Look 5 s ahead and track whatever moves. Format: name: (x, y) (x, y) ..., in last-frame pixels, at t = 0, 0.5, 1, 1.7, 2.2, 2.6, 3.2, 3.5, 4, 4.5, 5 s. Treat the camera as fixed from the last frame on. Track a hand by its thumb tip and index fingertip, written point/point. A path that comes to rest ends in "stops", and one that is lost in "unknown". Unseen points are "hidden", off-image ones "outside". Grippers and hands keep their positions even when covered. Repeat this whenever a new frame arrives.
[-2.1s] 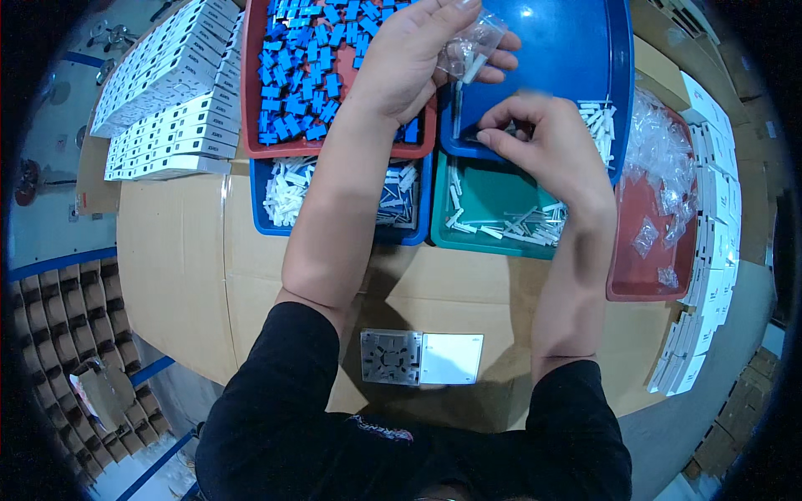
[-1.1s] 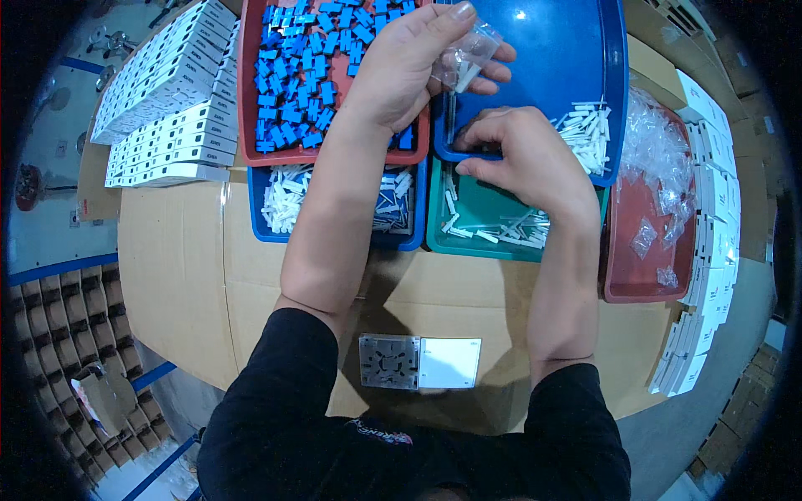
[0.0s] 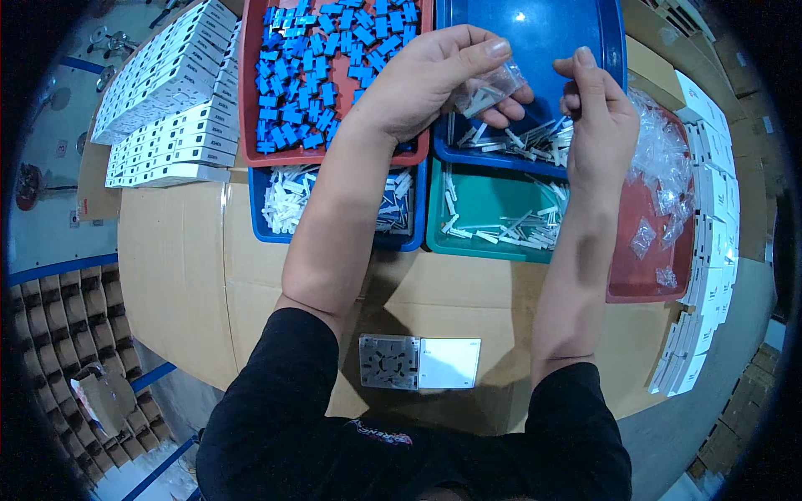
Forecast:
small clear plastic bag of screws and wall plugs: (486, 89) (476, 72) (476, 74) (491, 90) (485, 81) (466, 56) (464, 55) (463, 55) (494, 85) (490, 85) (505, 81)
left hand: (504, 44)/(512, 57) (485, 26)/(497, 48) (487, 29)/(500, 50) (500, 45)/(512, 61) (493, 36)/(506, 53) (456, 10)/(475, 26) (457, 10)/(475, 25) (453, 10)/(476, 27) (505, 42)/(516, 61) (502, 40)/(515, 57) (504, 49)/(515, 60)
right hand: (585, 57)/(557, 63) (522, 157)/(520, 149) (503, 170)/(510, 146) (560, 65)/(557, 58) (570, 60)/(553, 70) (470, 125)/(478, 113) (471, 117)/(472, 98) (531, 79)/(533, 70) (533, 70)/(536, 60) (525, 66)/(525, 66) (523, 86)/(534, 75)

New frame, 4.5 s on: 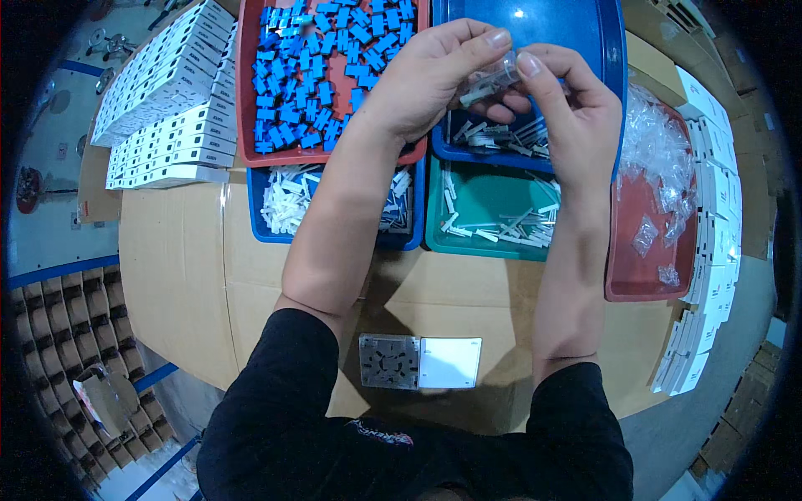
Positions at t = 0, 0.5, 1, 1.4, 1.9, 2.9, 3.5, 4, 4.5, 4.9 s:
small clear plastic bag of screws and wall plugs: (490, 81) (505, 78) (512, 90) (512, 97) (501, 98) (514, 82) (516, 86) (516, 95) (511, 90) (520, 87)
left hand: (501, 36)/(514, 54) (504, 45)/(515, 56) (518, 61)/(518, 60) (516, 62)/(513, 62) (518, 62)/(513, 64) (502, 48)/(490, 38) (510, 58)/(496, 34) (516, 68)/(499, 47) (511, 67)/(477, 49) (507, 62)/(475, 41)
right hand: (525, 62)/(525, 62) (524, 83)/(534, 72) (535, 76)/(532, 66) (532, 75)/(530, 66) (523, 86)/(523, 75) (539, 73)/(552, 46) (532, 76)/(552, 45) (526, 78)/(544, 44) (528, 76)/(549, 55) (549, 77)/(570, 65)

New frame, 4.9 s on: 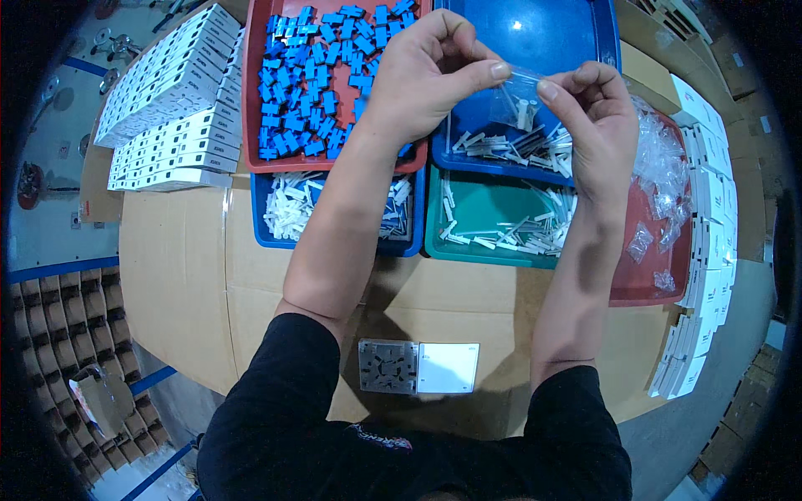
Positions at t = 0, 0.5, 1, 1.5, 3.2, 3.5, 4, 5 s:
small clear plastic bag of screws and wall plugs: (516, 99) (501, 85) (516, 86) (515, 88) (518, 75) (510, 74) (515, 74) (393, 352)
left hand: (504, 75)/(473, 54) (485, 60)/(490, 55) (510, 80)/(508, 64) (494, 91)/(504, 68) (508, 72)/(503, 58) (513, 81)/(506, 68) (510, 78)/(503, 53) (380, 352)/(380, 344)
right hand: (543, 89)/(564, 76) (522, 87)/(520, 68) (529, 86)/(522, 69) (513, 101)/(517, 73) (534, 92)/(531, 65) (537, 94)/(529, 71) (527, 91)/(524, 68) (411, 360)/(408, 349)

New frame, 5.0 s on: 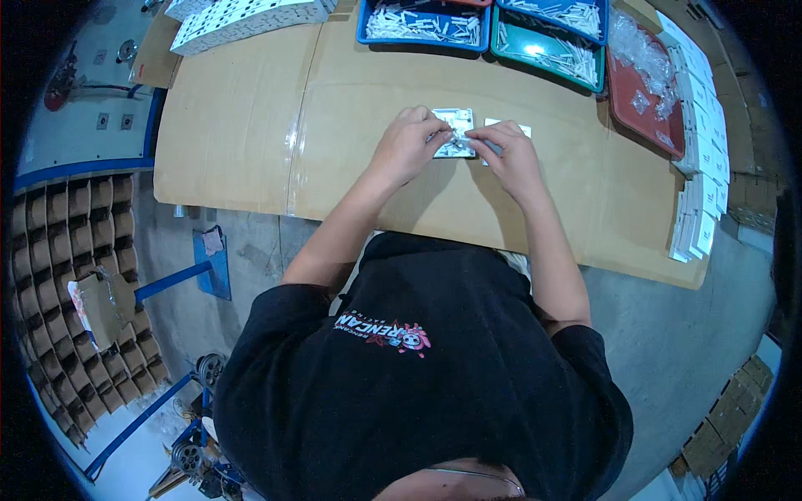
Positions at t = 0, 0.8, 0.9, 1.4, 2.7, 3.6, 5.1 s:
left hand: (447, 136)/(446, 133) (436, 130)/(430, 128) (440, 131)/(433, 130) (447, 132)/(438, 128) (453, 155)/(453, 128) (430, 116)/(418, 96) (431, 96)/(424, 86)
right hand: (473, 147)/(471, 136) (469, 137)/(463, 132) (470, 137)/(467, 132) (470, 143)/(467, 136) (463, 161)/(462, 131) (479, 142)/(481, 120) outside

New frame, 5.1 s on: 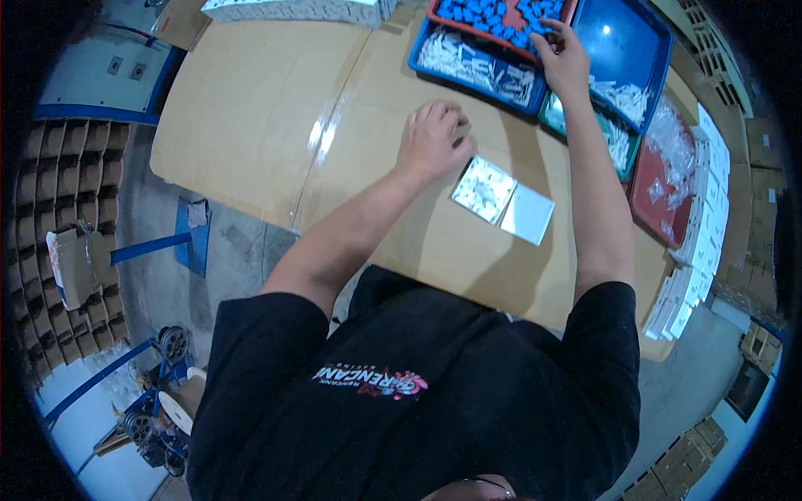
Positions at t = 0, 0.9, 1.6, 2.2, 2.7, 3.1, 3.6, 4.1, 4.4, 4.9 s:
square white plastic housing base: (484, 189) (494, 206) (494, 206) (495, 208) (493, 211) (494, 215) (492, 214) (493, 212) (497, 204) (505, 217)
square white plastic cover with logo: (528, 214) (528, 214) (528, 214) (528, 214) (528, 214) (528, 214) (528, 214) (528, 214) (546, 218) (562, 238)
small blue plastic connector: (549, 39) (497, 200) (488, 192) (486, 194) (487, 192) (487, 191) (487, 191) (488, 190) (494, 186) (494, 186)
left hand: (465, 139)/(460, 126) (477, 227)/(488, 170) (478, 225)/(489, 166) (478, 223)/(489, 167) (479, 224)/(489, 173) (479, 223)/(489, 176) (479, 225)/(487, 173) (476, 223)/(486, 172) (478, 212)/(483, 160) (486, 221)/(482, 157)
right hand: (529, 38)/(538, 29) (503, 180)/(505, 174) (497, 175)/(500, 171) (497, 177)/(498, 172) (499, 175)/(501, 172) (497, 176)/(500, 171) (491, 190)/(498, 171) (492, 190)/(497, 172) (536, 215)/(546, 172) (546, 218)/(562, 180)

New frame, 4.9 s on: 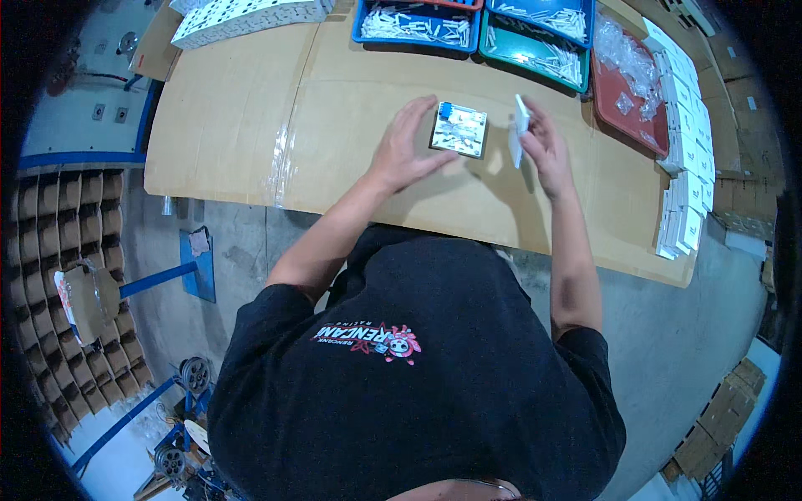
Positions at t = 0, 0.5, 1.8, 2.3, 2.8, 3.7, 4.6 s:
square white plastic cover with logo: (519, 130) (497, 153) (492, 159) (465, 171) (489, 157) (458, 127) (456, 127)
left hand: (456, 157)/(436, 99) (514, 194)/(504, 113) (486, 188)/(489, 138) (478, 156)/(467, 124) (460, 135)/(460, 109) (438, 162)/(428, 100) (446, 159)/(445, 101)
right hand: (513, 140)/(521, 105) (519, 150)/(489, 113) (514, 154)/(526, 121) (454, 183)/(479, 126) (509, 133)/(523, 111) (467, 158)/(464, 126) (470, 159)/(460, 125)

